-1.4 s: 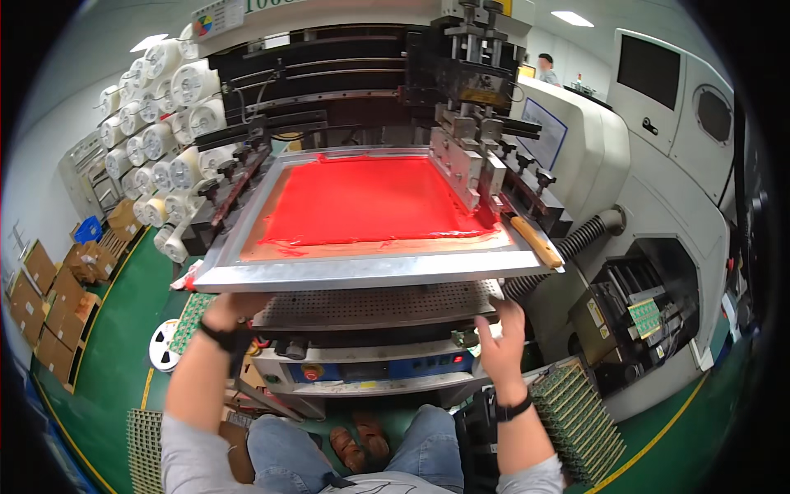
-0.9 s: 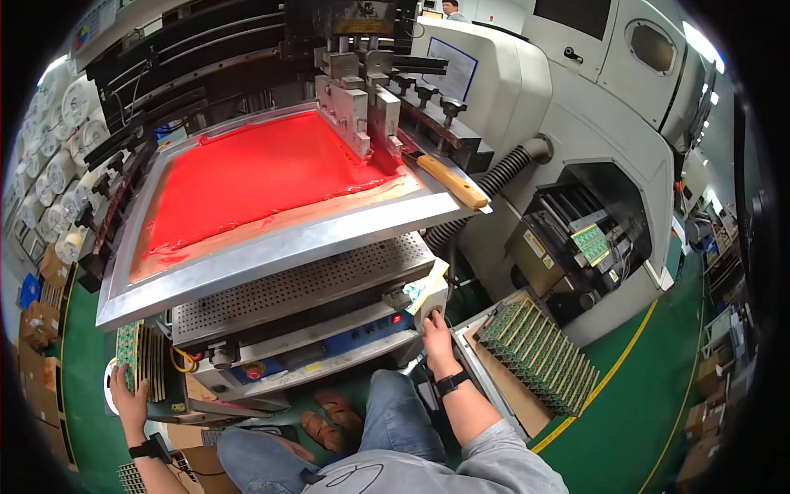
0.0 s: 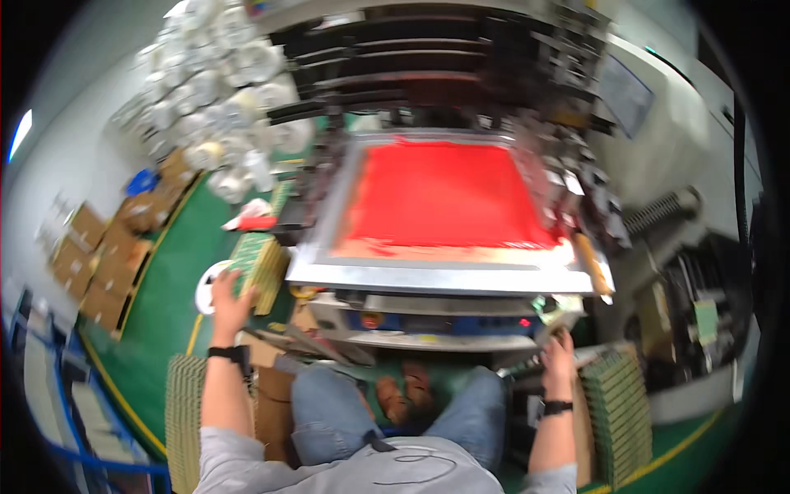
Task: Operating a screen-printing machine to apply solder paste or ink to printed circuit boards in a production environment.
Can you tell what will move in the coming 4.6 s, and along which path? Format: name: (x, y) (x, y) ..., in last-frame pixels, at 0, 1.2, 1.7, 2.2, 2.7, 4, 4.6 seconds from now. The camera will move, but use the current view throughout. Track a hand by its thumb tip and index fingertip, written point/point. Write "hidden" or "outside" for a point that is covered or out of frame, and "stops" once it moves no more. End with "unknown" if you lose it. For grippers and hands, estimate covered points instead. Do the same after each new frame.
green printed circuit board panel: (558, 305) (558, 305) (558, 305) (558, 305) (558, 305) (558, 305) (578, 292)
left hand: (251, 293)/(235, 272) (366, 252)/(363, 242) (375, 251)/(355, 226) (370, 251)/(349, 225) (376, 246)/(369, 243) (258, 281)/(241, 260) (257, 281)/(241, 260)
right hand: (552, 340)/(561, 326) (565, 319)/(574, 308) (572, 313)/(578, 300) (573, 312)/(579, 297) (563, 313)/(566, 300) (558, 302)/(555, 304) (579, 308)/(575, 309)

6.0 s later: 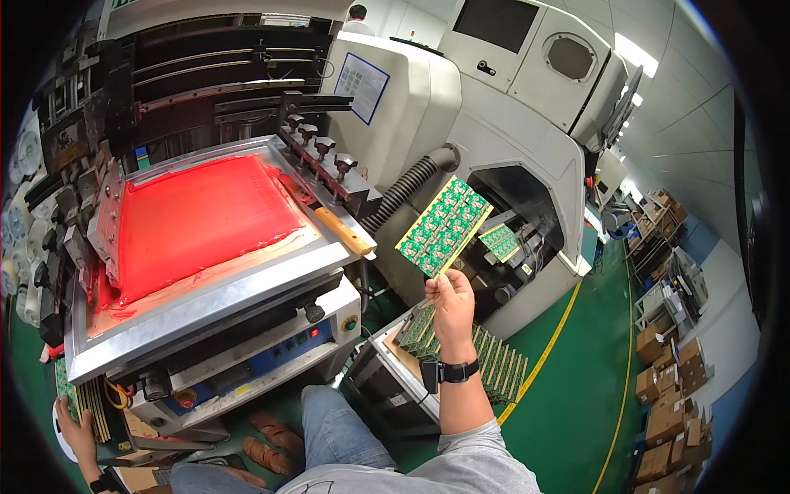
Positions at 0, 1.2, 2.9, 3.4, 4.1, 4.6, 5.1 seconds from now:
green printed circuit board panel: (444, 225) (428, 248) (433, 264) (433, 266) stops
right hand: (442, 274)/(439, 272) (436, 283)/(432, 280) (442, 290)/(441, 287) stops

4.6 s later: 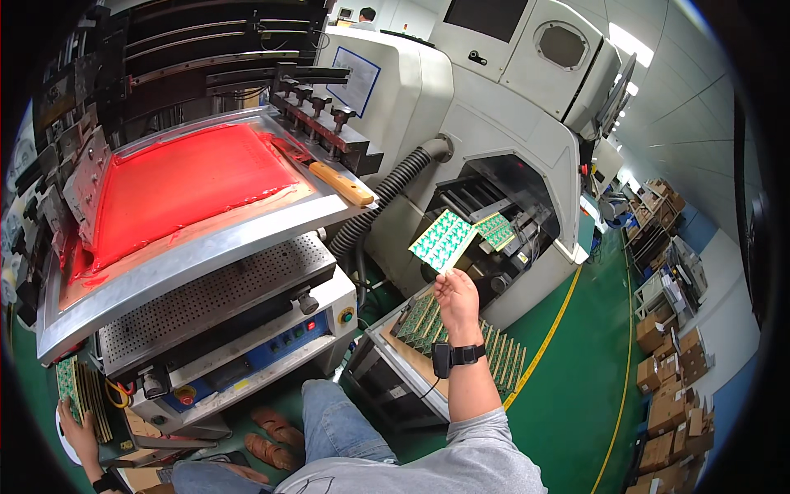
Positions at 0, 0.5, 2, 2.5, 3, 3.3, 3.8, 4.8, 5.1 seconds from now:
green printed circuit board panel: (443, 241) (444, 242) (491, 234) (492, 233) (495, 233) (489, 236) stops
right hand: (450, 272)/(448, 269) (450, 272)/(449, 270) (496, 253)/(490, 253) (497, 251)/(491, 250) (501, 251)/(495, 251) (480, 252)/(474, 253) (279, 247)/(278, 227) (243, 207)/(229, 197) (260, 206)/(243, 194)

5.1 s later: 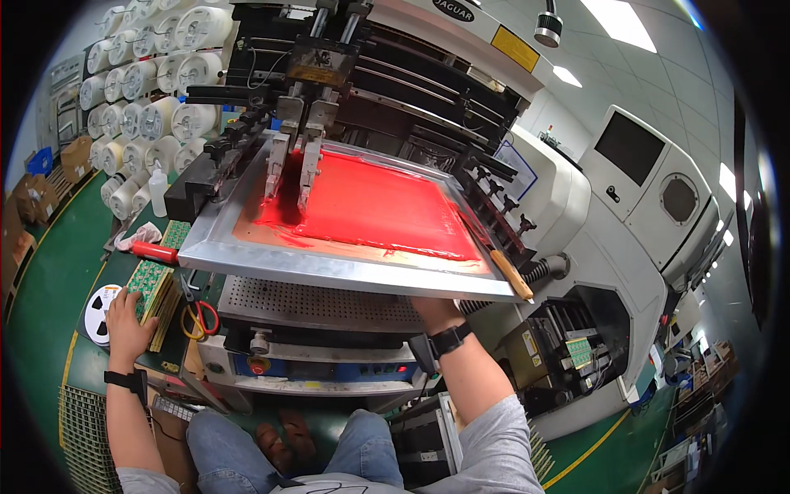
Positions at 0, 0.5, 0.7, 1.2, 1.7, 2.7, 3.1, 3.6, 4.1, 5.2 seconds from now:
green printed circuit board panel: hidden (503, 304) (466, 335) (455, 343) stops
green printed circuit board panel: (144, 288) (144, 288) (144, 288) (138, 272) hidden hidden hidden hidden hidden hidden
left hand: (148, 322)/(133, 293) (145, 323)/(131, 290) (139, 316)/(124, 285) (133, 300)/(116, 269) (263, 267)/(269, 238) (300, 217)/(299, 200) (295, 216)/(297, 198) (281, 218)/(286, 200) (266, 251)/(272, 233) (157, 323)/(139, 296)
right hand: (435, 257)/(422, 239) (518, 304)/(518, 306) (492, 327)/(493, 329) (466, 341)/(464, 341) (393, 298)/(406, 275) (384, 296)/(398, 274) (384, 296)/(398, 273) (384, 297)/(400, 274) (384, 295)/(401, 274) (424, 375)/(424, 372)

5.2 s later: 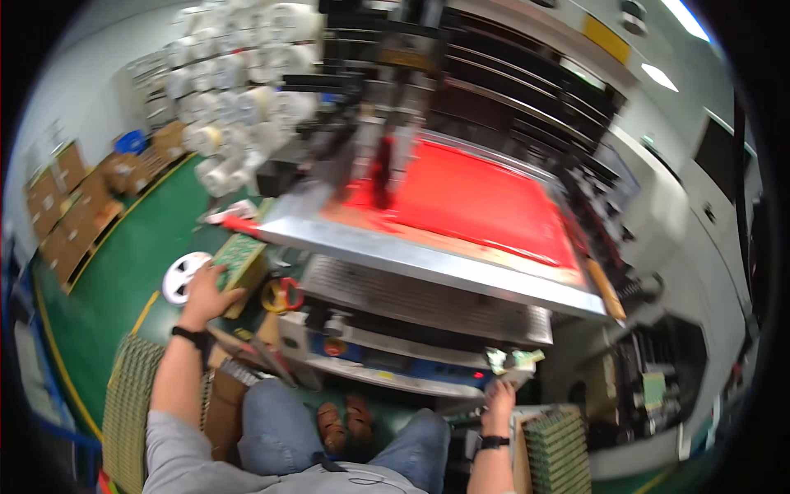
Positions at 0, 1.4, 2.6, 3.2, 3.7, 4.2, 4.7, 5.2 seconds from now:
left hand: (235, 294)/(221, 268) (210, 290)/(179, 248) (204, 281)/(177, 245) (205, 276)/(174, 241) (205, 281)/(173, 239) (202, 278)/(166, 240) (205, 283)/(164, 244) (199, 284)/(156, 254)
right hand: (496, 380)/(497, 378) (512, 379)/(508, 377) (471, 406)/(472, 395) (465, 413)/(469, 399) (459, 413)/(461, 399) (454, 415)/(458, 402) stops

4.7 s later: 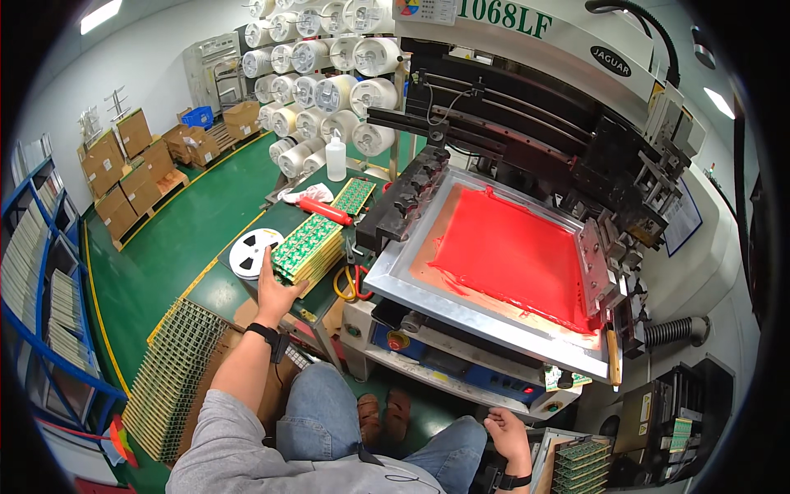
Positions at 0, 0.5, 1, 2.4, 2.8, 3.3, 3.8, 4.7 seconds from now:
left hand: (304, 284)/(268, 247) (299, 285)/(260, 255) (302, 292)/(261, 262) (293, 283)/(285, 270) (297, 288)/(288, 275) (300, 289)/(290, 276) (317, 298)/(294, 278) (369, 469)/(325, 380)
right hand: (487, 422)/(492, 412) (487, 425)/(492, 415) (482, 422)/(486, 412) (517, 409)/(517, 405) (536, 400)/(536, 397) (572, 350)/(570, 351) (568, 334)/(568, 333) (582, 331)/(579, 323)

